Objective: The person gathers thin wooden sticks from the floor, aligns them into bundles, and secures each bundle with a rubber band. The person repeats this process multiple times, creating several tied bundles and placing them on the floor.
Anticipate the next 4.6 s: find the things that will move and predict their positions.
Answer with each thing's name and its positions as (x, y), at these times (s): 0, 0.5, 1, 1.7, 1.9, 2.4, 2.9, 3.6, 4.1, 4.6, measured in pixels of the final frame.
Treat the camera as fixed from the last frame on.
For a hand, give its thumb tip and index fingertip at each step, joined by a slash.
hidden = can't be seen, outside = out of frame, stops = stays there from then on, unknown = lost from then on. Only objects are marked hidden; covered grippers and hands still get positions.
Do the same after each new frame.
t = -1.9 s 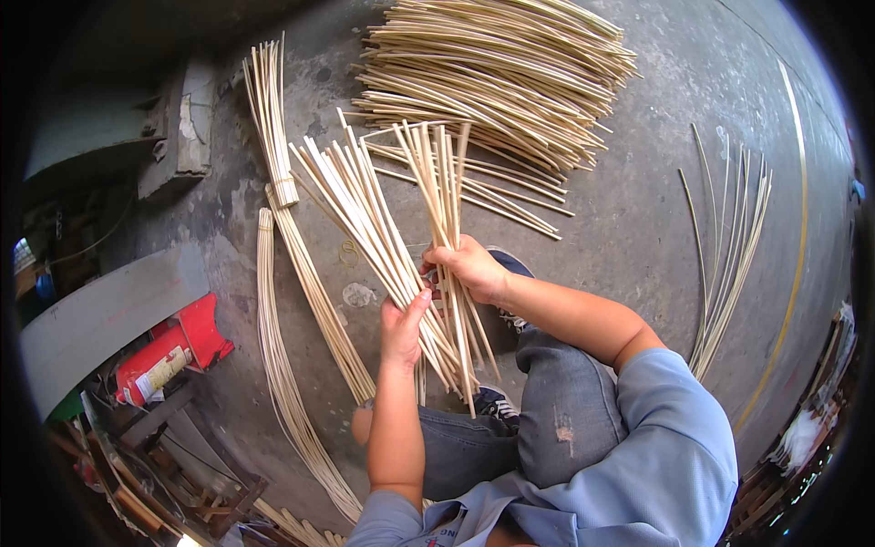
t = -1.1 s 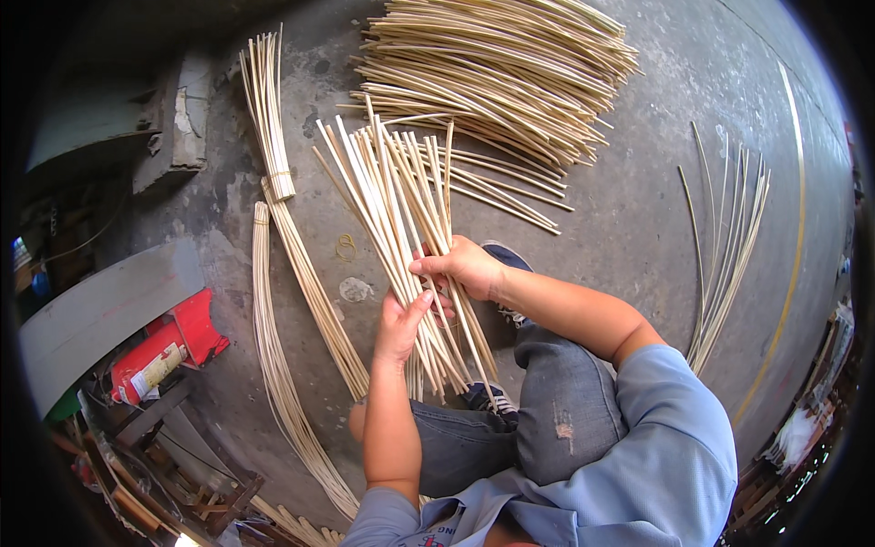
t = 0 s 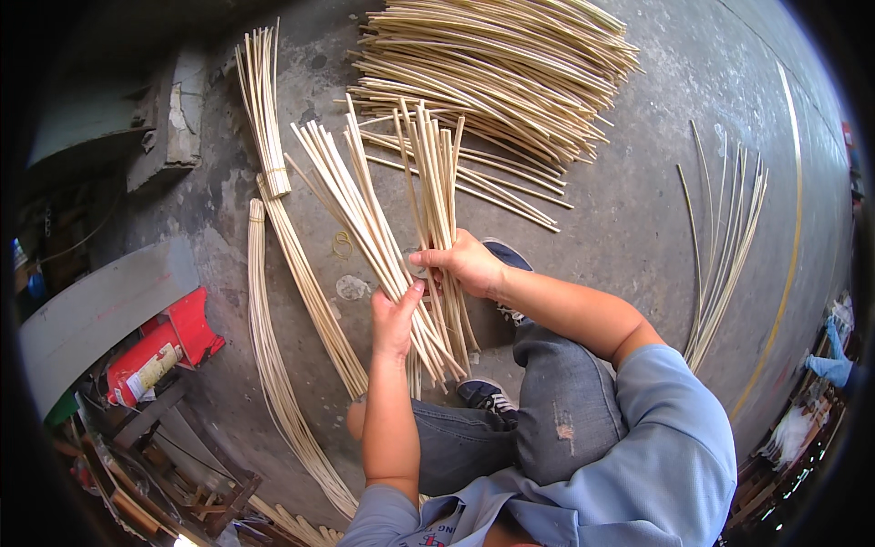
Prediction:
bundle of thin wooden sticks: (417, 253) (418, 254) (421, 257) (418, 258) (421, 258) (421, 259) (428, 257) (432, 257) (437, 247) (437, 252)
left hand: (421, 283)/(418, 274) (423, 283)/(422, 280) (425, 277)/(425, 273) (409, 278)/(415, 272) (415, 279)/(419, 266) (406, 280)/(412, 275) (429, 284)/(426, 281) (428, 281)/(430, 285) (420, 275)/(418, 270) (433, 286)/(438, 287)
right hand: (414, 261)/(423, 258) (415, 258)/(412, 251) (413, 265)/(416, 260) (410, 265)/(409, 258) (408, 273)/(412, 265) (415, 263)/(416, 263) (416, 263)/(416, 259) (419, 259)/(420, 255) (426, 248)/(421, 244) (418, 260)/(420, 258)

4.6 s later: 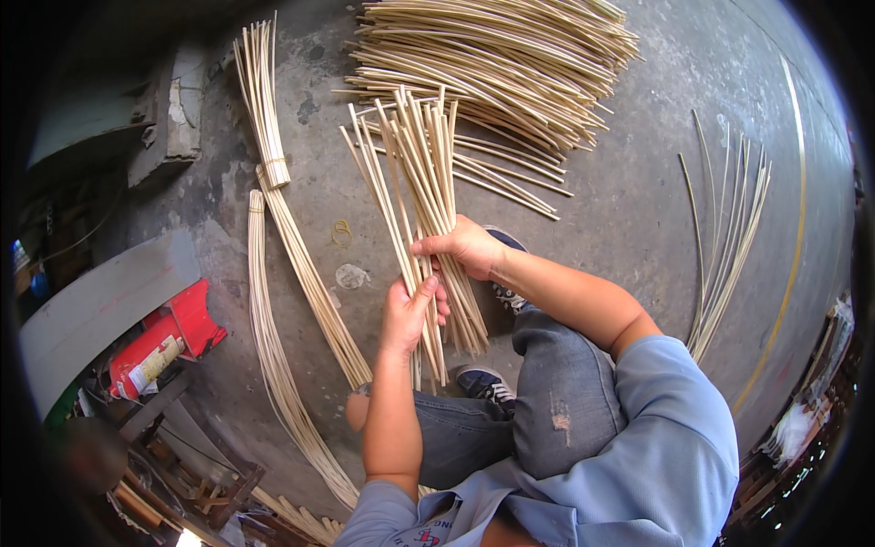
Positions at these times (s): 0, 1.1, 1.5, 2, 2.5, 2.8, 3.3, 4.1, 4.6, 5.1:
bundle of thin wooden sticks: (435, 238) (454, 235) (441, 240) (455, 238) (454, 244) (447, 241) (450, 236) (448, 236) (447, 235) (458, 225)
left hand: (431, 273)/(436, 274) (399, 270)/(415, 269) (420, 270)/(437, 278) (413, 272)/(424, 281) (439, 276)/(437, 288) (435, 273)/(430, 279) (445, 267)/(435, 270) (438, 267)/(434, 269) (432, 265)/(427, 266) (352, 263)/(363, 264)
right hand: (415, 246)/(418, 245) (433, 235)/(429, 231) (418, 243)/(417, 236) (433, 230)/(430, 229) (439, 229)/(422, 230) (428, 235)/(421, 233) (425, 233)/(427, 230) (423, 234)/(425, 230) (421, 231)/(423, 227) (431, 220)/(434, 218)

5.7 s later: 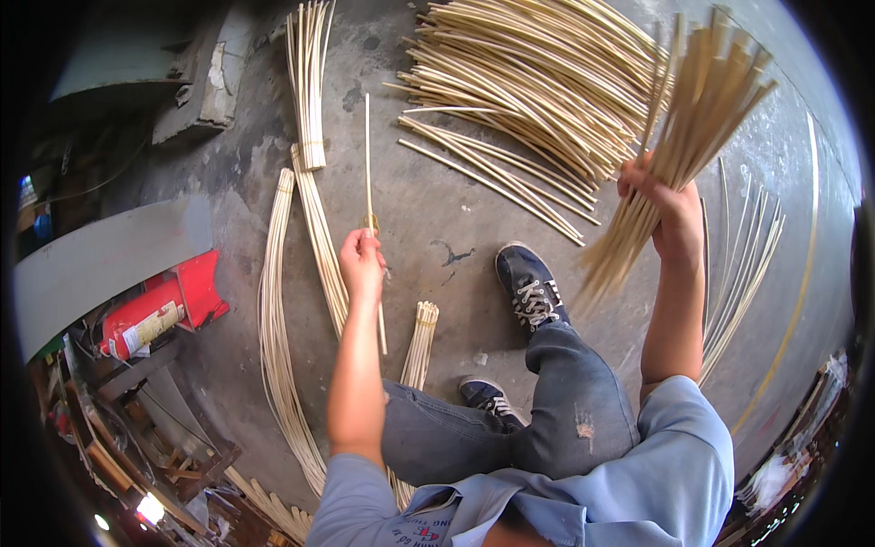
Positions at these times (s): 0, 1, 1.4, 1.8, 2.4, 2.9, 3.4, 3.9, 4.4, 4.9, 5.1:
bundle of thin wooden sticks: (663, 178) (648, 158) (527, 200) (466, 255) (456, 269) (477, 259) stops
smaller bundle of thin wooden sticks: hidden hidden hidden hidden hidden hidden (506, 157) (496, 175) (480, 218) (471, 237) (470, 233)
single bent wooden stick: (370, 226) (369, 176) stops
left hand: (366, 228)/(375, 231) (489, 205)/(490, 213) (455, 240)/(453, 228) (469, 282)/(455, 269) (463, 308)/(434, 309) (495, 247)/(490, 237) (485, 180)/(486, 181) (491, 173)/(499, 177) (483, 199)/(482, 197) (482, 223)/(483, 214) (480, 223)/(480, 206)
right hand: (635, 176)/(632, 170) (559, 228)/(562, 206) (474, 248)/(472, 233) (416, 263)/(420, 242) (512, 184)/(528, 122) (516, 161)/(521, 105) (518, 152)/(522, 129) (505, 191)/(510, 177) (492, 216)/(490, 199) (479, 163)/(483, 163) (478, 219)/(475, 211)

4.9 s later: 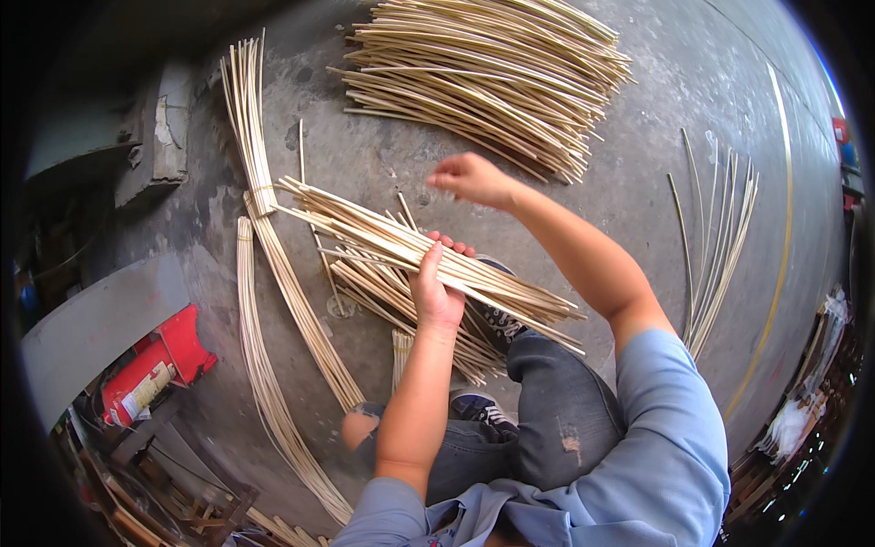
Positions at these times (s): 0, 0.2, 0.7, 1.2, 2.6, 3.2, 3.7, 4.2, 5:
smaller bundle of thin wooden sticks: (431, 260) (428, 258) (391, 241) (391, 257) (404, 279) (418, 274) (416, 273) (419, 275) (426, 269)
left hand: (439, 244)/(440, 233) (437, 245)/(435, 227) (415, 243)/(412, 219) (407, 248)/(408, 230) (414, 273)/(418, 264) (421, 275)/(423, 260) (429, 283)/(426, 265) (413, 273)/(425, 267) (417, 278)/(430, 272)
right hand: (429, 181)/(435, 179) (432, 244)/(431, 234) (408, 230)/(411, 225) (416, 219)/(415, 222) (433, 236)/(433, 241) (415, 264)/(422, 262) (412, 271)/(420, 271) (424, 251)/(429, 254) (416, 265)/(418, 263)

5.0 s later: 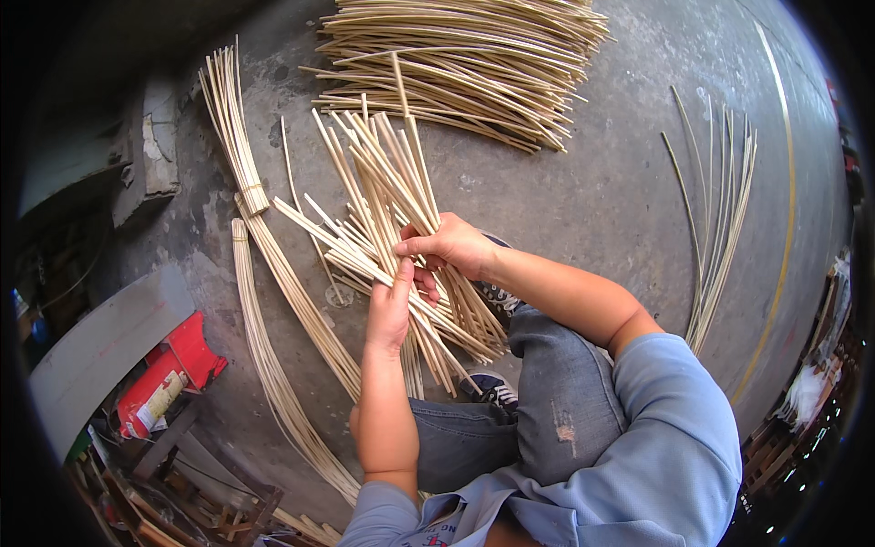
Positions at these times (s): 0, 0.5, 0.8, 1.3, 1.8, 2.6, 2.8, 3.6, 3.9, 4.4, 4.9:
smaller bundle of thin wooden sticks: (413, 249) (416, 250) (415, 248) (421, 248) (435, 243) (439, 236) (443, 235) (438, 241) (435, 243) (689, 143) (604, 126)
left hand: (404, 259)/(418, 252) (409, 261)/(414, 245) (397, 260)/(412, 253) (404, 260)/(411, 252) (397, 260)/(413, 260) (390, 259)/(409, 255) (386, 258)/(405, 252) (405, 260)/(420, 263) (405, 259)/(421, 265) (321, 178)/(330, 186) (406, 216)/(409, 212)
right hand: (401, 245)/(404, 244) (399, 257)/(408, 257) (403, 249)/(409, 252) (398, 249)/(401, 246) (406, 234)/(410, 236) (414, 219)/(410, 221) (410, 223)/(406, 226) (404, 231)/(402, 232) (409, 231)/(412, 230) (639, 122)/(651, 134) (567, 147)/(573, 157)

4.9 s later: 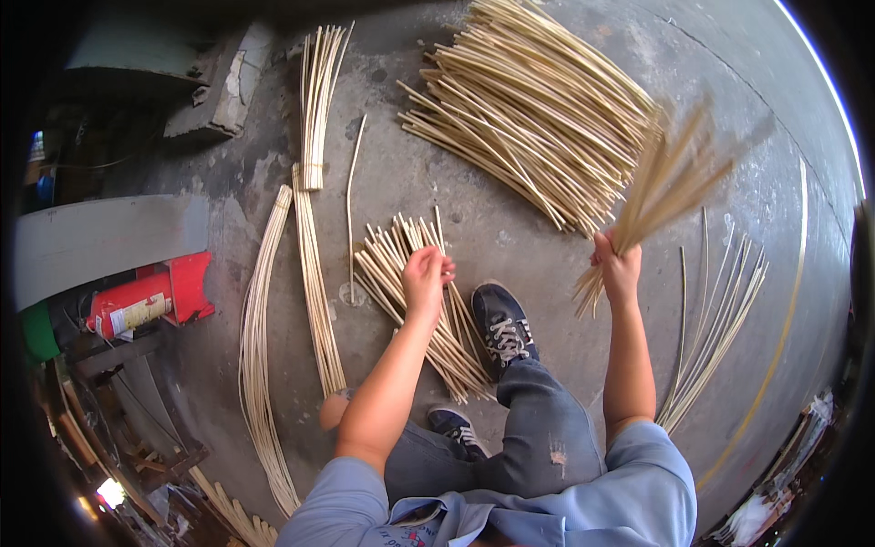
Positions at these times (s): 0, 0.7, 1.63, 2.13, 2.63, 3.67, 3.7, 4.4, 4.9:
bundle of thin wooden sticks: (427, 309) (424, 322) (388, 280) (388, 287) (394, 295) (390, 321) (392, 321) (381, 320) (376, 306)
smaller bundle of thin wooden sticks: (633, 226) (443, 287) (414, 251) hidden hidden hidden hidden hidden hidden
left hand: (440, 248)/(443, 246) (426, 340)/(428, 350) (430, 299)/(397, 270) (423, 299)/(374, 255) (419, 318)/(354, 258) (416, 375)/(353, 273) (416, 371)/(356, 275) (423, 357)/(350, 288) (404, 350)/(264, 317)
right hand: (597, 235)/(600, 244) (444, 329)/(441, 322) (402, 324)/(392, 283) (398, 301)/(377, 258) (410, 305)/(391, 279) (390, 350)/(359, 286) (390, 351)/(357, 287) (384, 346)/(354, 291) (383, 334)/(359, 279)

